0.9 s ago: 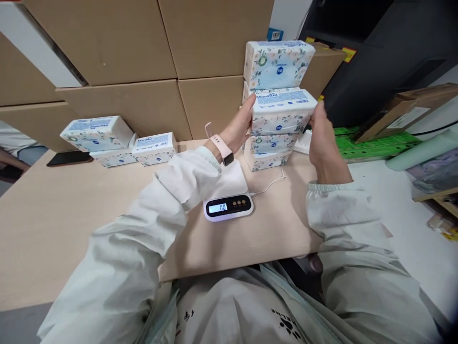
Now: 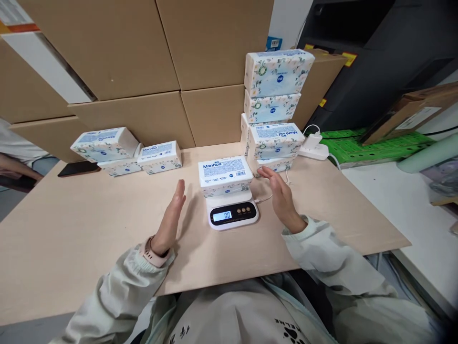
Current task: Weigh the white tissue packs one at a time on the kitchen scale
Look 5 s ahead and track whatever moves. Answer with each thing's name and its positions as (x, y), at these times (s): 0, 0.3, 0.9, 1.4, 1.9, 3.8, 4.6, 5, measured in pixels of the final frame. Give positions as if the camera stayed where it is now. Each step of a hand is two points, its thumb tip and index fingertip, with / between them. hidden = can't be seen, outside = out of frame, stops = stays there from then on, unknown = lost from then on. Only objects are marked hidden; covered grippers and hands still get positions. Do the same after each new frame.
white floral tissue pack: (276, 140) (276, 140) (276, 140) (276, 140) (276, 140) (276, 140) (275, 141) (231, 155)
left hand: (179, 194)/(184, 177) (167, 197)/(185, 182) (167, 196)/(186, 183) (169, 196)/(188, 184) (172, 197)/(192, 185) (149, 166)/(149, 165) (250, 125)/(275, 139) (188, 174)/(215, 160)
right hand: (270, 177)/(261, 166) (286, 176)/(270, 168) (292, 175)/(272, 170) (291, 175)/(270, 170) (288, 177)/(265, 174) (166, 145)/(168, 145) (309, 128)/(291, 134) (274, 175)/(263, 144)

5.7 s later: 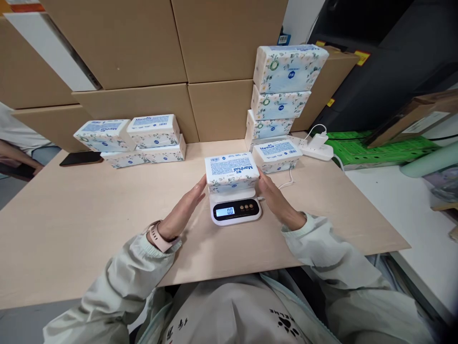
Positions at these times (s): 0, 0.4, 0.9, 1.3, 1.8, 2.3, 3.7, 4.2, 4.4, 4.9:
white floral tissue pack: (231, 172) (231, 171) (231, 171) (231, 171) (231, 171) (231, 171) (62, 106) (75, 118) stops
white floral tissue pack: (277, 155) (277, 155) (277, 155) (277, 155) (277, 155) (277, 155) (277, 155) (277, 155) (277, 156) (249, 156)
left hand: (199, 182)/(212, 171) (176, 188)/(188, 174) (172, 189)/(189, 175) (173, 189)/(192, 176) (174, 190)/(194, 177) (175, 188)/(196, 176) (39, 103)/(80, 98) (157, 98)/(178, 97) unknown
right hand: (258, 179)/(248, 164) (295, 175)/(288, 156) (302, 178)/(293, 158) (301, 177)/(288, 163) (303, 178)/(284, 169) (295, 176)/(276, 169) (201, 167)/(196, 129) (324, 148)/(319, 145) (313, 142)/(297, 149) (276, 163)/(268, 148)

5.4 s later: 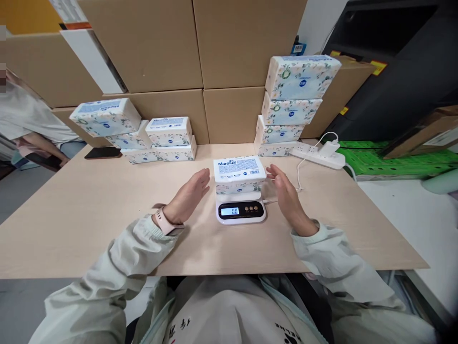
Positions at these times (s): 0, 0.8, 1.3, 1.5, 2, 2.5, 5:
left hand: (201, 168)/(215, 164) (174, 186)/(180, 164) (183, 187)/(191, 167) (187, 187)/(197, 170) (189, 188)/(199, 170) (190, 187)/(201, 170) unknown
right hand: (276, 176)/(270, 164) (304, 189)/(319, 161) (305, 192)/(315, 161) (304, 191)/(313, 160) (305, 189)/(305, 163) (303, 187)/(297, 164) (317, 66)/(291, 69)

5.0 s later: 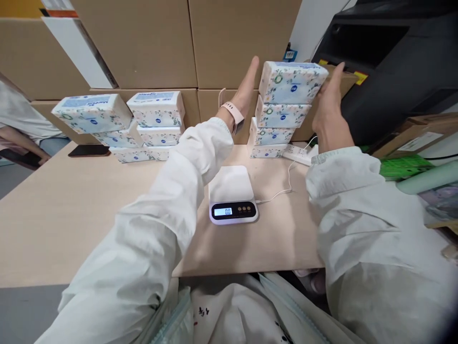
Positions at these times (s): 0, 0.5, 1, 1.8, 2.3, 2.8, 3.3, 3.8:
white floral tissue pack: (292, 82) (251, 120) (232, 173) stops
right hand: (307, 74)/(283, 75) (287, 157)/(278, 123) (258, 186)/(251, 166) (291, 185)/(291, 172) (293, 188)/(292, 171) (293, 188)/(290, 172) stops

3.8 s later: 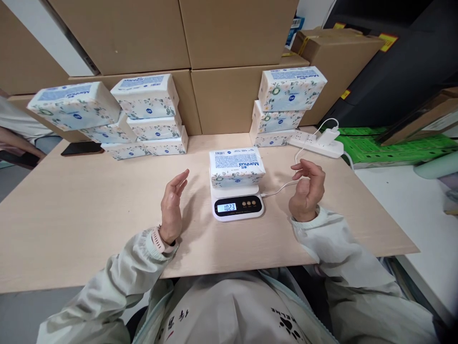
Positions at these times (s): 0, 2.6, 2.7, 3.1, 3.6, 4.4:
white floral tissue pack: (291, 89) (291, 86) (291, 81) (236, 162) (234, 167) (234, 167)
left hand: (174, 191)/(185, 175) (265, 52)/(280, 79) unknown
right hand: (302, 180)/(296, 162) (350, 58)/(309, 71) (341, 67)/(302, 75) (266, 173)/(252, 154) (299, 173)/(290, 158) (296, 175)/(286, 161)

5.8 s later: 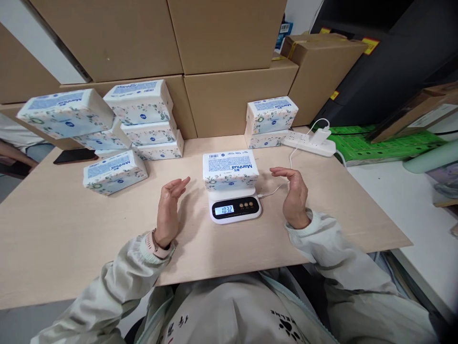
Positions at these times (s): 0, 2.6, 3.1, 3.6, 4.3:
white floral tissue pack: (272, 115) (272, 115) (271, 110) (231, 169) (229, 167)
left hand: (167, 189)/(181, 183) (194, 117)/(201, 111) (236, 93)/(261, 113) (191, 169)/(215, 165) (167, 200)/(157, 173)
right hand: (296, 176)/(276, 175) (321, 97)/(312, 94) (300, 114)/(283, 104) (258, 181)/(247, 160) (319, 180)/(327, 152)

